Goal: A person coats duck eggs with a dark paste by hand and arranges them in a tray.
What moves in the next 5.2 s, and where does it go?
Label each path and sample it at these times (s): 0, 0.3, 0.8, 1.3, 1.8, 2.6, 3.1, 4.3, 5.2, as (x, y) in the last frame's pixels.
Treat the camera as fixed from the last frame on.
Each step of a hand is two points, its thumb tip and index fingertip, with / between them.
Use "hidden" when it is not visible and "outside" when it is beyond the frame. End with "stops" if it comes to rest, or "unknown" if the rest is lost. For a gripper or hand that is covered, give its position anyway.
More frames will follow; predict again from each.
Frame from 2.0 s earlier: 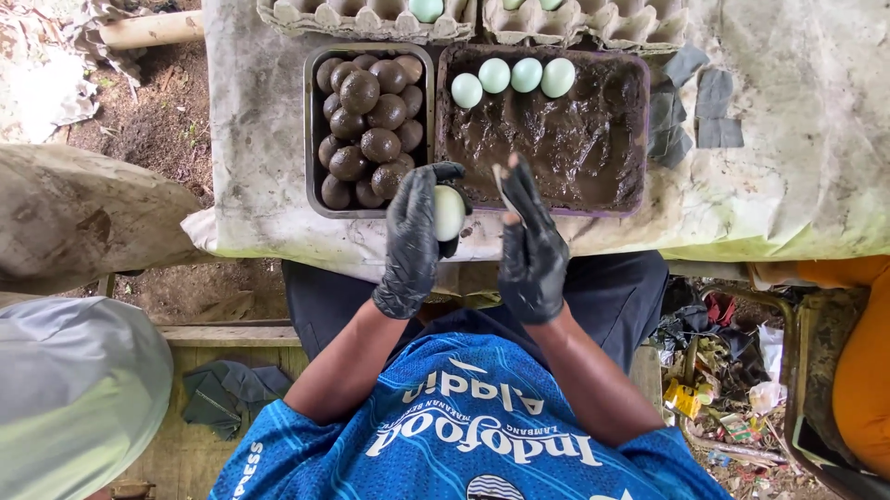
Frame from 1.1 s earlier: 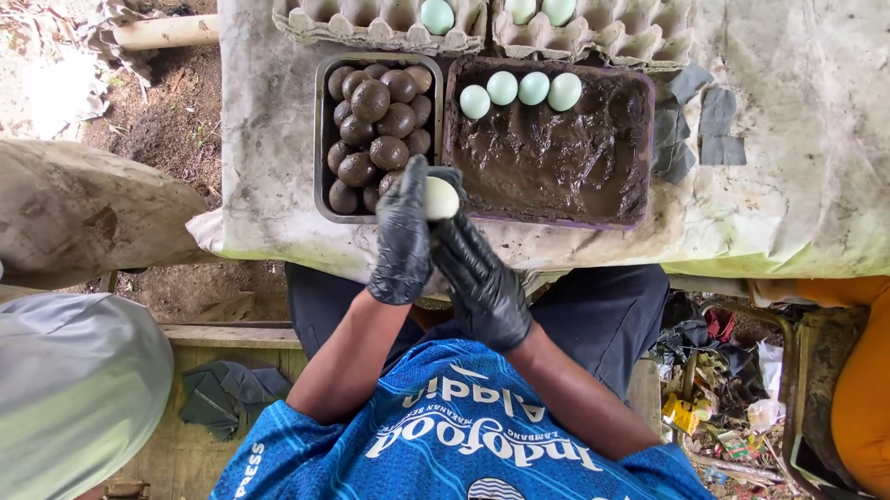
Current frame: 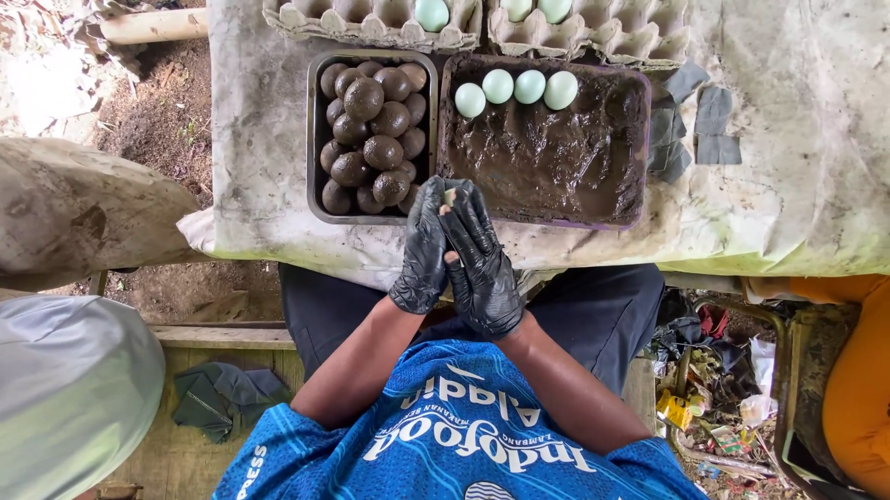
pale cracked duck egg: (448, 200) (445, 200) (443, 203) (440, 205) (441, 211) (465, 223) (436, 211) (440, 212) (456, 221)
small grey sandpaper piece: hidden hidden hidden hidden hidden hidden (476, 231) (511, 201) hidden
left hand: (462, 206)/(449, 186) (427, 179)/(443, 180) (442, 179)/(452, 175) (420, 162)/(453, 173) (431, 170)/(452, 186) (449, 184)/(458, 190) (420, 174)/(453, 184) (432, 170)/(452, 190) (459, 174)/(469, 197)
right hand: (449, 245)/(442, 204) (444, 250)/(439, 207) (447, 238)/(444, 208) (473, 278)/(463, 229) (452, 282)/(446, 245) (474, 227)/(471, 185) (495, 244)/(485, 212) (506, 230)/(505, 203) (472, 250)/(465, 211)

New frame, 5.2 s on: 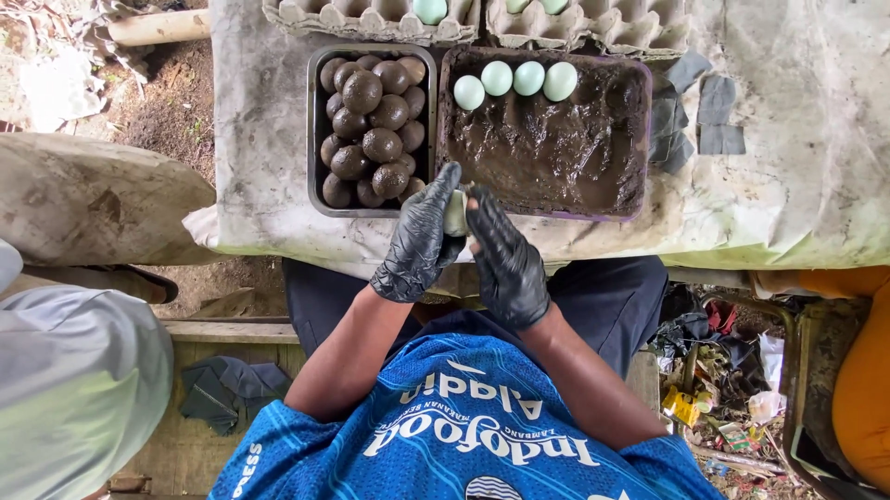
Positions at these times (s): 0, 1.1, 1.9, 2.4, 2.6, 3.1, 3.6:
pale cracked duck egg: (455, 212) (466, 207) (457, 207) (468, 219) (451, 200) (475, 199) (393, 151)
small grey sandpaper piece: hidden (502, 179) (524, 181) hidden hidden hidden (518, 285)
left hand: (457, 166)/(467, 189) (451, 175)/(469, 186) (452, 175)/(468, 199) (464, 169)/(476, 186) (432, 163)/(457, 186) (457, 181)/(470, 178) (377, 129)/(382, 138)
right hand: (470, 240)/(462, 201) (504, 222)/(496, 181) (534, 193)/(530, 165) (481, 220)/(484, 183) (451, 258)/(443, 225) (489, 220)/(490, 180) (519, 277)/(516, 252)

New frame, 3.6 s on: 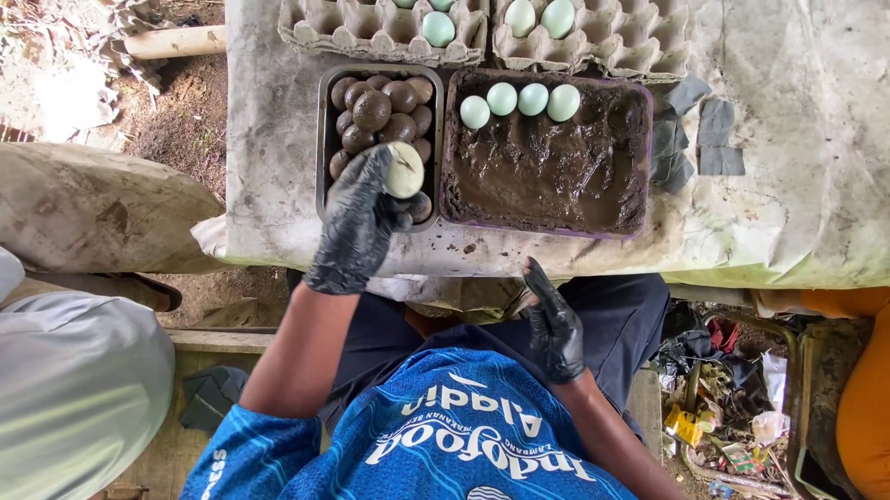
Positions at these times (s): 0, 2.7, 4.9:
pale cracked duck egg: (402, 169) hidden outside
right hand: (522, 294)/(520, 269) (718, 164)/(711, 156) (710, 171)/(706, 157)

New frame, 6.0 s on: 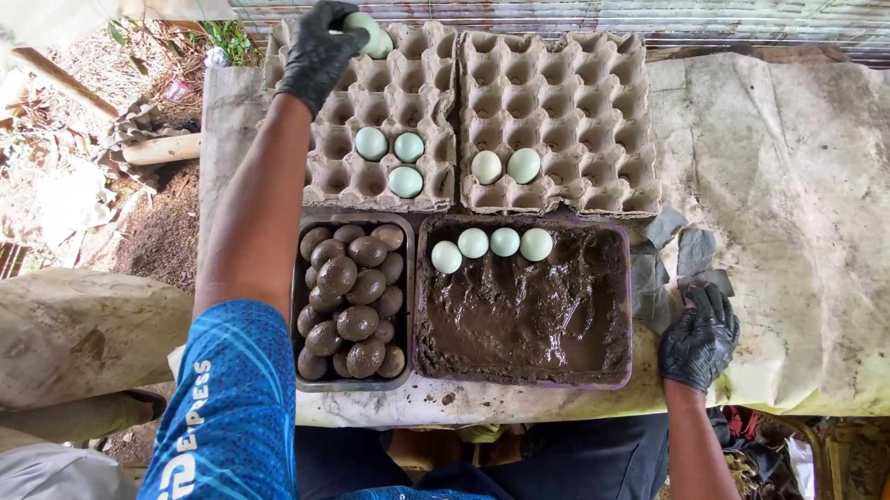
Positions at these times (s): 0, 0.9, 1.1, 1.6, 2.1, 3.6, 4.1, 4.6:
pale cracked duck egg: (359, 29) (373, 44) (376, 47) (375, 46) (376, 43) (317, 14) (301, 41) (355, 33)
left hand: (365, 35)/(360, 14) (391, 33)/(392, 7) (364, 66)/(383, 26) (370, 70)/(380, 19) (375, 65)/(376, 21) outside/(342, 19) (278, 9)/(322, 35) (371, 43)/(354, 11)

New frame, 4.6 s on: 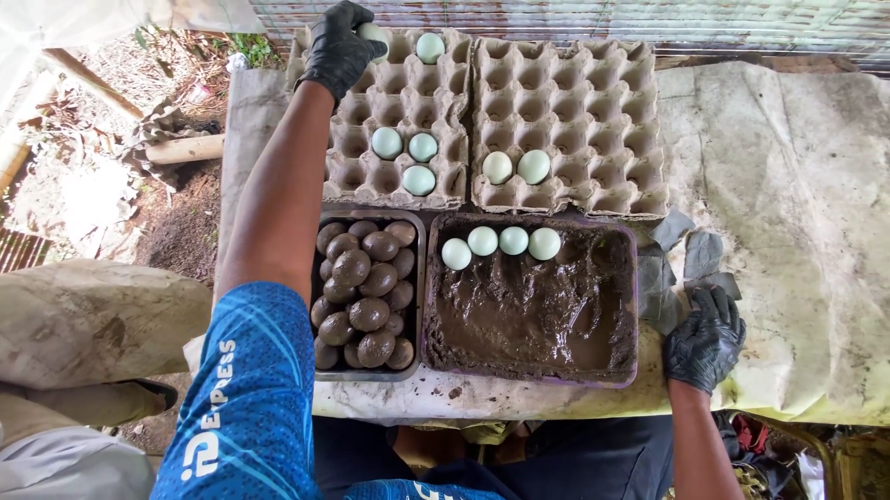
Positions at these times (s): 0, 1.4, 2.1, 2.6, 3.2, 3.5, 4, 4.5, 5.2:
pale cracked duck egg: (371, 37) (390, 47) (394, 48) stops
pale blue-green duck egg: (387, 142) (387, 142) (387, 142) (387, 142) (387, 142) (389, 147) (384, 145) (360, 252) hidden
left hand: (386, 47)/(371, 17) (384, 54)/(397, 28) (413, 53)/(435, 31) (400, 65)/(405, 37) (381, 167)/(388, 125) (383, 149)/(381, 138) (382, 152)/(395, 111) (353, 219)/(387, 201) (460, 378)/(467, 389)
right hand: (695, 304)/(689, 289) (691, 302)/(687, 292) (695, 309)/(690, 288) (694, 313)/(694, 290) (694, 317)/(697, 294) (695, 323)/(685, 305) (693, 316)/(690, 295) (723, 313)/(722, 296) (470, 468)/(463, 427)

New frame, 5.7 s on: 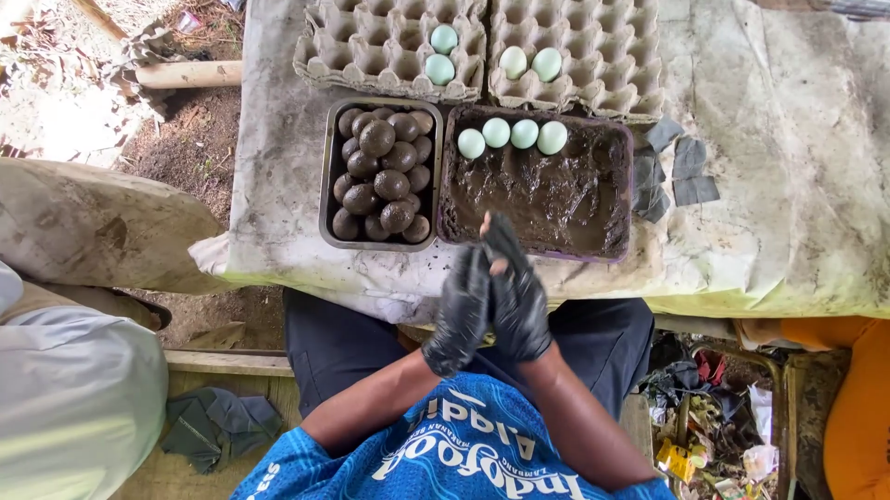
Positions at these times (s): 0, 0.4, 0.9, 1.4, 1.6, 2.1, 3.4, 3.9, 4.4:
pale blue-green duck egg: hidden hidden (466, 242) (464, 233) (466, 238) (474, 252) (463, 220) (466, 232) (468, 244)
small grey sandpaper piece: hidden (486, 228) (526, 219) (496, 222) (483, 224) (488, 222) hidden hidden hidden
left hand: (496, 254)/(491, 258) (483, 245)/(492, 245) (460, 206)/(477, 226) (447, 217)/(443, 204) (484, 241)/(481, 231) (455, 220)/(465, 225) (443, 210)/(456, 213) (467, 237)/(484, 247) (457, 235)/(459, 214)
right hand: (495, 261)/(482, 225) (498, 251)/(484, 210) (521, 223)/(531, 193) (452, 282)/(456, 239) (485, 235)/(472, 205) (494, 239)/(486, 210) (462, 285)/(464, 233) (488, 267)/(487, 218) (478, 272)/(481, 224)

